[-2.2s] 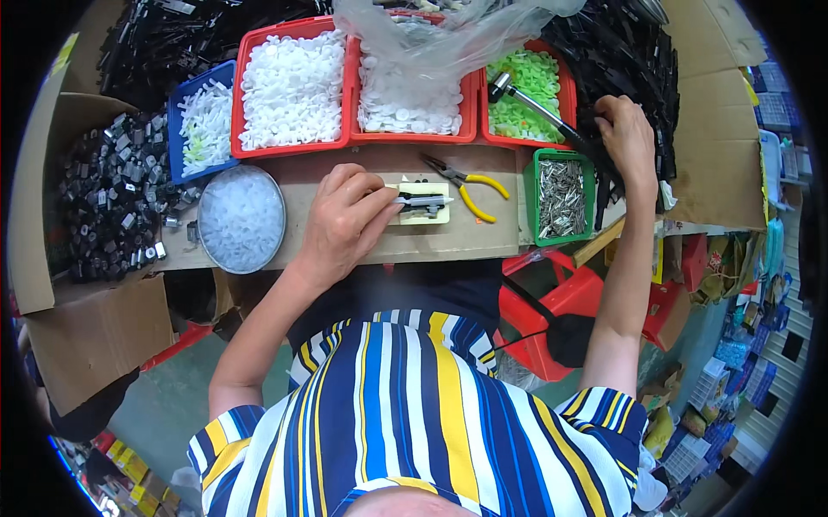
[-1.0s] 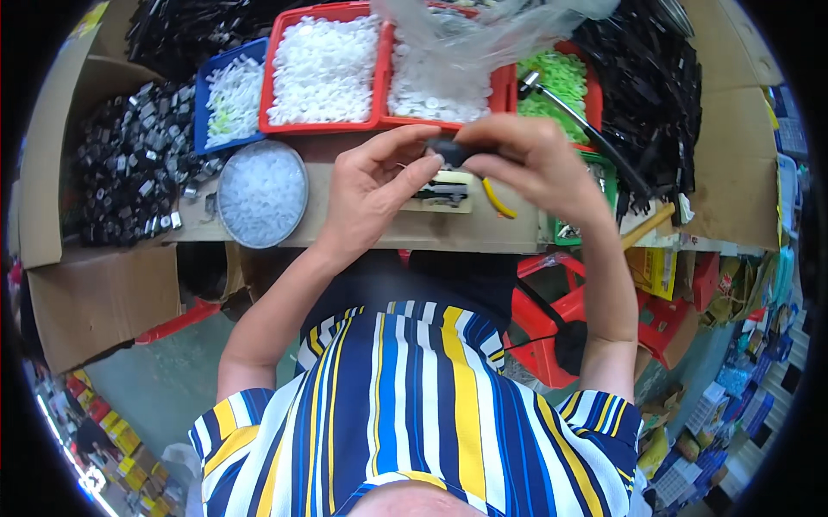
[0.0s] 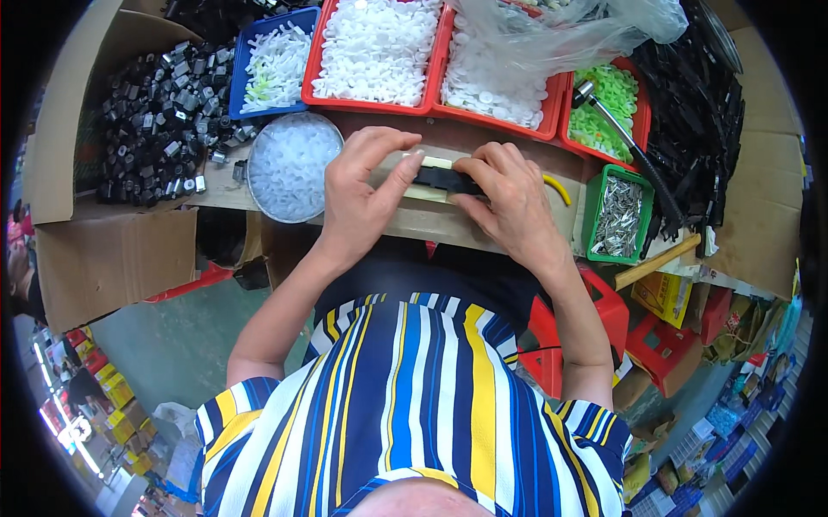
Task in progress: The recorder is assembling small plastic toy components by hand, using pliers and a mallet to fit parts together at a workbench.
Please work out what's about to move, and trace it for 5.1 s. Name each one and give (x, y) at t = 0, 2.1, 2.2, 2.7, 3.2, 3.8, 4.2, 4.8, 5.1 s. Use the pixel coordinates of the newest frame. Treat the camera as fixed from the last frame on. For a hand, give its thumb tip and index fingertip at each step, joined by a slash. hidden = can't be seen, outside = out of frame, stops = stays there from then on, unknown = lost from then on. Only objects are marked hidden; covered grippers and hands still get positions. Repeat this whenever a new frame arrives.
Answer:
mallet with yellow tip and black grip: (631, 146) (562, 196) (502, 206) (505, 201) (540, 226) (586, 216) (622, 165) (632, 147) (632, 147)
black toy body with inner parts: (447, 196) (447, 196) (447, 196) (447, 196) (447, 196) (447, 196) (447, 196) (478, 198) (474, 207)
black plastic cover shell: (448, 180) (419, 196) (419, 196) (419, 196) (419, 196) (419, 196) (419, 196) (482, 199) (473, 208)
left hand: (416, 160)/(414, 141) (463, 253)/(466, 199) (463, 252)/(464, 202) (459, 250)/(464, 204) (431, 221)/(435, 189) (458, 215)/(464, 176) (459, 206)/(465, 172) (446, 198)/(471, 172) (449, 201)/(476, 182)
right hand: (463, 199)/(462, 168) (543, 195)/(540, 147) (520, 200)/(496, 152) (505, 200)/(478, 160) (529, 218)/(513, 176) (575, 216)/(580, 174) (611, 155)/(612, 126) (539, 210)/(549, 190) (543, 210)/(548, 194)

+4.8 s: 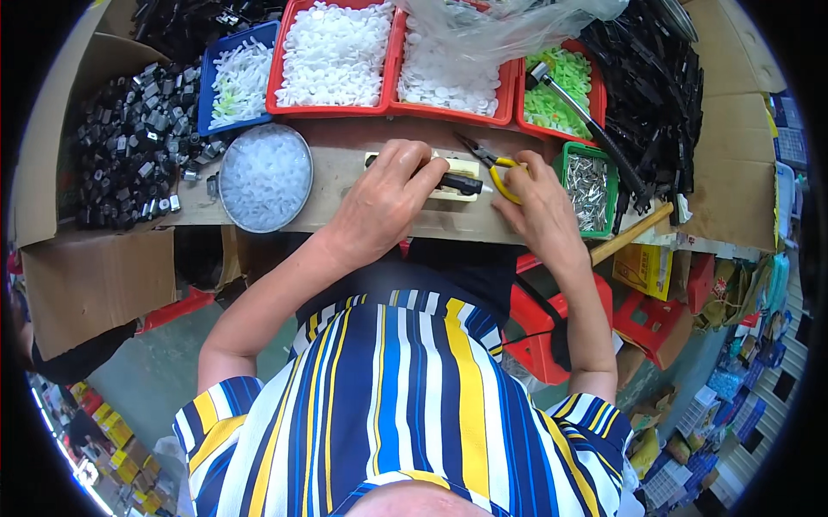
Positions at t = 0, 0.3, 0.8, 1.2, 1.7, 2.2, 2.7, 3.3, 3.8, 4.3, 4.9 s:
yellow-handled pliers: (495, 164) (498, 171) (503, 200) (491, 220) (478, 243) (508, 186) (490, 171) stops
black toy body with inner parts: (442, 182) (443, 190) (447, 184) (436, 201) (384, 266) (308, 271) hidden hidden hidden hidden hidden
black plastic cover shell: (445, 180) (436, 187) (443, 178) (426, 195) (354, 268) (299, 274) hidden hidden hidden hidden hidden
black plastic base shell: hidden hidden hidden hidden hidden hidden hidden hidden hidden (392, 110) (420, 171)
small silver and black block: hidden hidden hidden hidden hidden hidden hidden hidden (202, 203) (258, 203) (346, 191)
left hand: (414, 192)/(436, 164) (418, 194)/(441, 173) (426, 203)/(445, 175) (459, 213)/(433, 213) (424, 220)/(412, 273) (328, 272)/(313, 282) (216, 207)/(213, 179) (226, 192)/(222, 164) (210, 211)/(202, 190) (260, 211)/(254, 189) (334, 185)/(335, 175)
right hand: (507, 197)/(515, 176) (512, 197)/(514, 181) (516, 222)/(507, 205) (500, 233)/(498, 227) (490, 251)/(483, 242) (519, 208)/(518, 194) (519, 202)/(509, 166) (366, 20)/(366, 10) outside (437, 113)/(418, 94) (467, 176)/(448, 162)

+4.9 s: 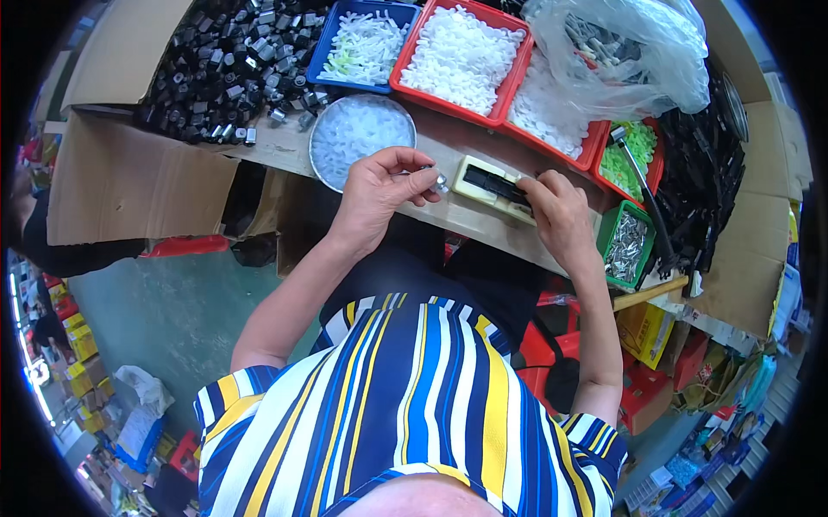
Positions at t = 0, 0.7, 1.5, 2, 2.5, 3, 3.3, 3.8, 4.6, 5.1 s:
small silver and black block: (439, 182) (481, 189) (477, 177) stops
small white plastic piece: hidden hidden hidden hidden hidden hidden hidden (478, 51) (500, 96) (519, 163)
thin metal pin: hidden hidden hidden hidden hidden hidden (607, 223) (588, 218) (550, 183) (527, 172)
left hand: (432, 174)/(431, 165) (472, 199)/(474, 175) (472, 171)/(468, 166) (478, 172)/(471, 166) (468, 58)/(467, 50) (471, 52)/(469, 47) (474, 54)/(475, 47) (473, 48)/(474, 41) (501, 90)/(499, 90) (517, 157)/(518, 154)
right hand: (536, 203)/(525, 185) (485, 207)/(493, 185) (483, 192)/(489, 173) (620, 239)/(625, 236) (621, 243)/(624, 242) (624, 239)/(627, 237) (610, 229)/(612, 227) (589, 225)/(593, 224) (554, 195)/(561, 192) (527, 185)/(535, 180)

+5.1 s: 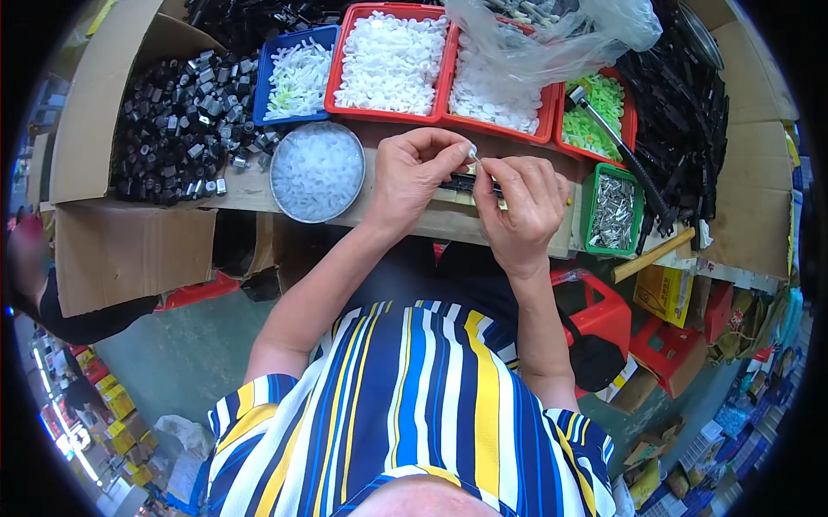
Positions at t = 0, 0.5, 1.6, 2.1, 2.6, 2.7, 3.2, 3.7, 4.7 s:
small white plastic piece: (471, 153) (464, 151) (467, 183) (447, 177) (454, 178) (453, 177) hidden hidden hidden
thin metal pin: (477, 160) (471, 161) (472, 183) (452, 177) (457, 175) hidden hidden hidden hidden
left hand: (465, 147)/(468, 143) (457, 150)/(460, 143) (469, 198)/(468, 174) (441, 206)/(445, 183) (441, 209)/(450, 184) (441, 210)/(450, 185) (478, 121)/(470, 111) (463, 122)/(468, 111) (501, 193)/(505, 178)
right hand: (482, 173)/(487, 167) (476, 177)/(481, 173) (475, 185)/(479, 179) (460, 181)/(464, 173) (471, 182)/(476, 173) (510, 181)/(515, 173) (607, 202)/(609, 196) (604, 206)/(608, 202) (591, 207)/(593, 198)

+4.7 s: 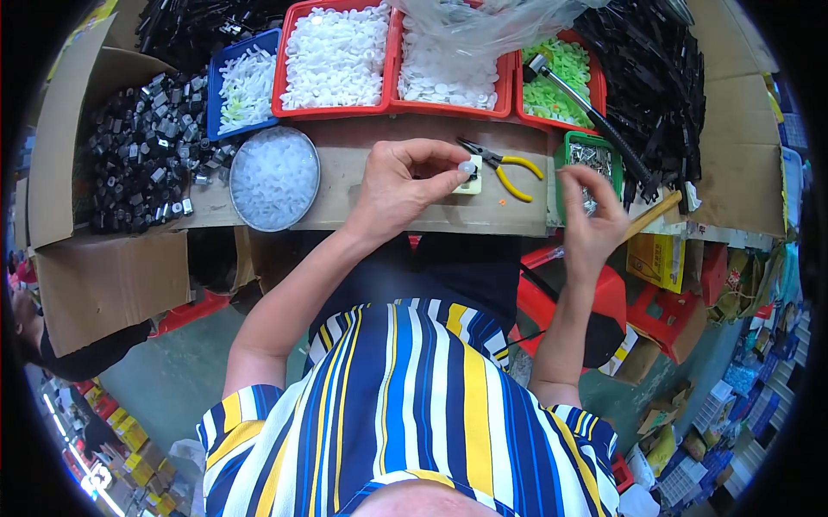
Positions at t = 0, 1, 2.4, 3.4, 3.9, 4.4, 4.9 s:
small translucent white gear: (467, 167) (467, 168) (413, 169) hidden hidden hidden hidden
left hand: (463, 176)/(466, 159) (460, 176)/(464, 162) (407, 202)/(412, 181) (441, 180)/(448, 162) (536, 98)/(534, 94) (553, 119)/(553, 106) (539, 120)/(539, 114)
right hand: (564, 180)/(565, 169) (477, 184)/(479, 174) (430, 174)/(431, 168) (581, 171)/(587, 160) (585, 174)/(589, 173) (601, 178)/(604, 171) (551, 136)/(551, 132)

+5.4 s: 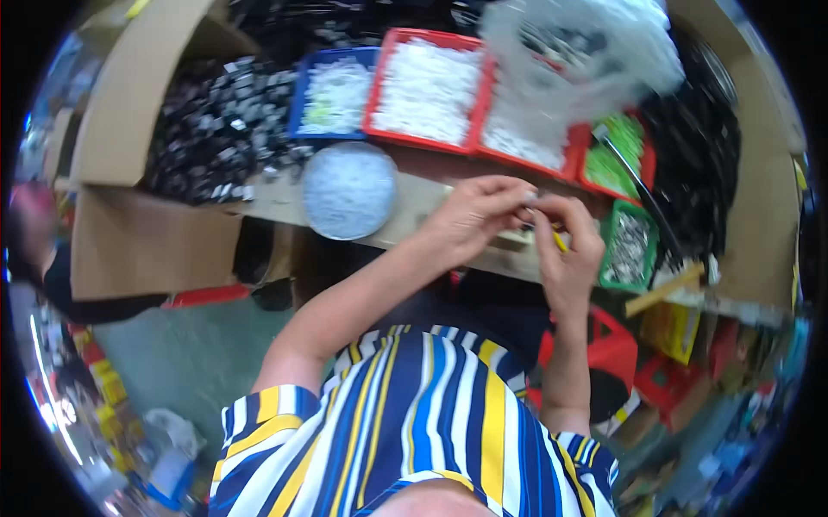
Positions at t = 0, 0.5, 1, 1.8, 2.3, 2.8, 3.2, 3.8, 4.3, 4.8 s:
small white gear with axle: (530, 199) (534, 215) (531, 221) (524, 226) (499, 221) (497, 217) (493, 223) (499, 217) stops
left hand: (522, 191)/(533, 190) (522, 207)/(536, 204) (522, 219)/(534, 216) (524, 242)/(530, 219) (489, 246)/(497, 226) (483, 240)/(497, 226) (475, 245)/(493, 227) (488, 240)/(501, 226) (426, 210)/(431, 195) (334, 113)/(337, 107)
right hand: (541, 217)/(543, 207) (542, 228)/(546, 218) (536, 226)/(547, 214) (533, 236)/(540, 231) (518, 229)/(520, 224) (512, 226)/(514, 218) (511, 234)/(504, 223) (668, 258)/(669, 250) (567, 60)/(564, 50) (558, 38)/(557, 30)

